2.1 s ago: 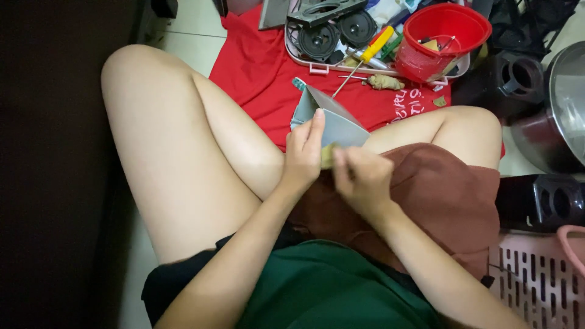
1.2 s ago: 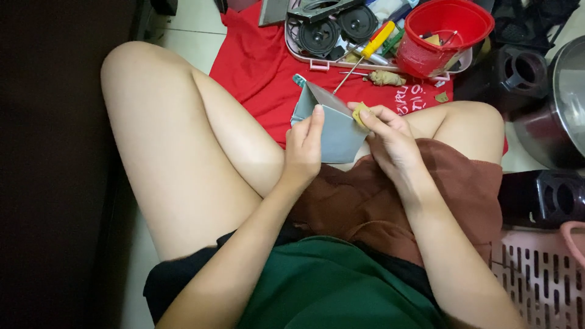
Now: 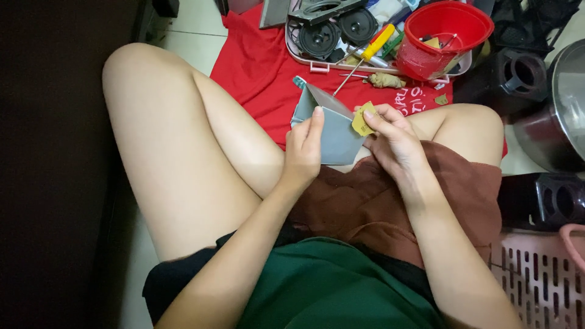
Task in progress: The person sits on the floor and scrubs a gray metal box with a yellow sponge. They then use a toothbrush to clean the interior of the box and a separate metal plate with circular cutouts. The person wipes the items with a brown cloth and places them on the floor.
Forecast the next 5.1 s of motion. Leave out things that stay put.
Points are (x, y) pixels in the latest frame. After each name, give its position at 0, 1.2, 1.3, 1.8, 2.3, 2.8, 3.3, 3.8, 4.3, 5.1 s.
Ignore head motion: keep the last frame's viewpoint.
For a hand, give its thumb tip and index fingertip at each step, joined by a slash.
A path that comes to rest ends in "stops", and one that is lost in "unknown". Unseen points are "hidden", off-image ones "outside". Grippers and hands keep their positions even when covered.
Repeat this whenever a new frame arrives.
gray open box: (332, 129) (331, 129) (332, 129) (331, 129) (331, 130) (333, 130) (337, 119) (346, 115) stops
small yellow scrubbing pad: (364, 120) (362, 120) (362, 121) (354, 132) (358, 125) (356, 124) (354, 123) (364, 117) (359, 119) (358, 120)
left hand: (320, 108)/(320, 148) (319, 109)/(318, 147) (318, 108)/(317, 147) (318, 107)/(318, 147) (319, 109)/(318, 148) (320, 108)/(319, 148) (329, 118)/(323, 153) (327, 120)/(331, 109) (358, 116)/(321, 99) (354, 112)/(321, 104)
right hand: (369, 112)/(367, 112) (362, 115)/(366, 118) (359, 116)/(363, 117) (355, 123)/(359, 119) (359, 116)/(358, 112) (355, 115)/(355, 111) (357, 115)/(346, 117) (370, 113)/(355, 107) (361, 110)/(355, 110) (356, 112)/(352, 112)

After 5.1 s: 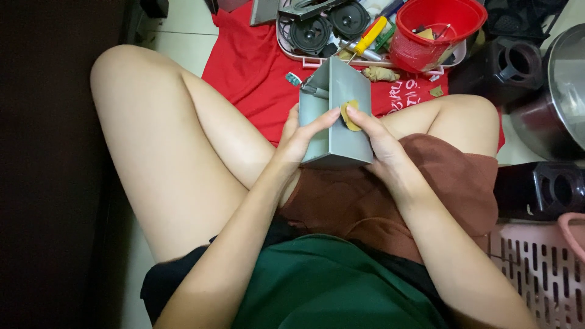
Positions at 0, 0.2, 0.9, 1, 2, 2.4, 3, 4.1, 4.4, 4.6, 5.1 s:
small yellow scrubbing pad: (350, 115) (351, 112) (352, 117) (352, 117) (352, 117) (352, 119) (352, 118) (348, 115) (345, 110) (354, 103) (356, 103)
left hand: (344, 107)/(312, 100) (343, 109)/(314, 99) (342, 113)/(310, 102) (341, 113)/(309, 102) (338, 115)/(309, 105) (339, 114)/(309, 104) (339, 113)/(310, 104) (333, 109)/(308, 101) stops
right hand: (347, 107)/(345, 107) (350, 102)/(344, 105) (347, 110)/(347, 107) (348, 110)/(348, 107) (348, 108)/(343, 107) (343, 114)/(344, 106) (345, 114)/(347, 104) (341, 109)/(342, 106) (342, 101)/(339, 102) (351, 93)/(342, 101) (352, 89)/(340, 101)

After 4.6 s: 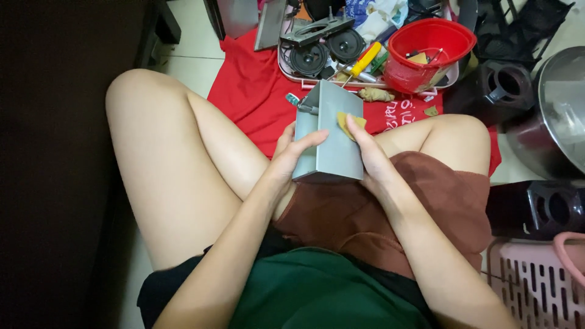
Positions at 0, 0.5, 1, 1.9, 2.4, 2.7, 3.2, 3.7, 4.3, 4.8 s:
small yellow scrubbing pad: (350, 125) (351, 126) (350, 132) (343, 133) (342, 137) (347, 130) (348, 127) (342, 131) (350, 128) (350, 126)
right hand: (346, 116)/(339, 123) (347, 113)/(337, 123) (347, 120)/(339, 127) (338, 128)/(336, 128) (336, 133)/(335, 129) (341, 120)/(335, 126) (345, 117)/(336, 124) (339, 124)/(335, 127) (346, 116)/(338, 124) (345, 115)/(336, 126)

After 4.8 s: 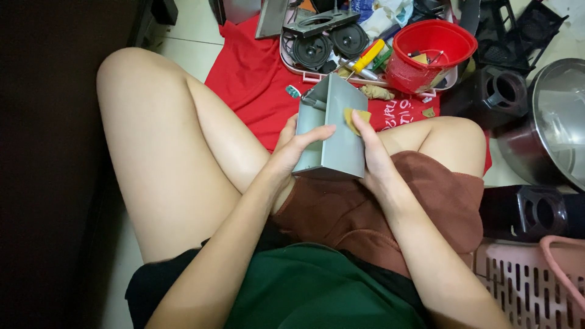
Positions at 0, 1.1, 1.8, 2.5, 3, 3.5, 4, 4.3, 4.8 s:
small yellow scrubbing pad: (356, 120) (345, 131) (350, 125) (354, 123) (352, 123) (361, 117) (351, 123) (363, 116) (367, 117)
right hand: (354, 108)/(341, 119) (342, 127)/(347, 116) (345, 119)/(344, 119) (351, 110)/(341, 118) (348, 112)/(341, 119) (364, 106)/(347, 117) (349, 112)/(342, 120) (363, 104)/(348, 115) (371, 101)/(350, 113)

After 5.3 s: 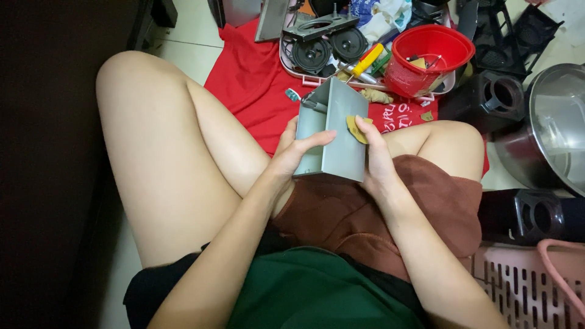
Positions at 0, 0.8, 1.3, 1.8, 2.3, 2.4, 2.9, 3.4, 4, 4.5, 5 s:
gray open box: (332, 130) (331, 130) (331, 128) (331, 129) (331, 129) (333, 130) (332, 129) (333, 130) (338, 146) stops
small yellow scrubbing pad: (357, 128) (353, 127) (353, 136) (348, 139) (352, 127) (357, 123) (353, 129) (350, 130) (366, 120) (368, 120) (373, 115)
left hand: (336, 132)/(310, 117) (335, 132)/(311, 116) (336, 132)/(310, 116) (335, 133)/(310, 116) (335, 131)/(310, 117) (335, 133)/(310, 117) (337, 133)/(312, 117) (337, 135)/(314, 116) (345, 151)/(327, 125) stops
right hand: (358, 112)/(345, 120) (350, 118)/(344, 118) (350, 124)/(343, 127) (342, 132)/(343, 123) (351, 114)/(340, 122) (357, 110)/(342, 119) (350, 118)/(342, 121) (345, 121)/(344, 122) (365, 111)/(366, 109) (366, 106)/(362, 110) (370, 100)/(363, 108)

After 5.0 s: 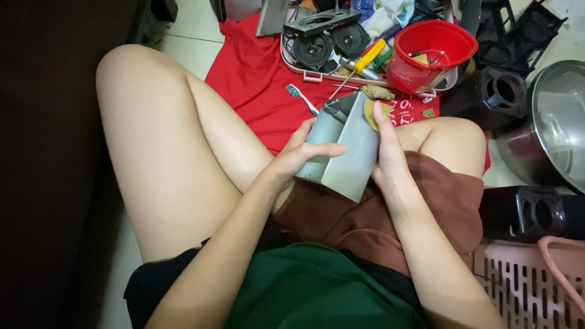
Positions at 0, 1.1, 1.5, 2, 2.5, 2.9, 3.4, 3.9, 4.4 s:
gray open box: (340, 145) (339, 146) (341, 146) (341, 145) (340, 146) (340, 145) (341, 145) (340, 145) (350, 157)
small yellow scrubbing pad: (375, 113) (367, 120) (378, 113) (377, 112) (373, 112) (371, 117) (364, 120) (375, 112) hidden
left hand: (349, 151)/(331, 123) (347, 151)/(329, 124) (347, 152)/(330, 123) (347, 152)/(330, 122) (347, 151)/(331, 122) (347, 151)/(330, 122) (346, 150)/(329, 123) (349, 152)/(330, 123) (324, 116)/(325, 123)
right hand: (373, 98)/(364, 106) (367, 108)/(364, 110) (378, 96)/(363, 103) (376, 96)/(363, 103) (369, 104)/(362, 107) (370, 108)/(364, 109) (361, 114)/(365, 111) (372, 100)/(367, 106) (393, 102)/(368, 113)

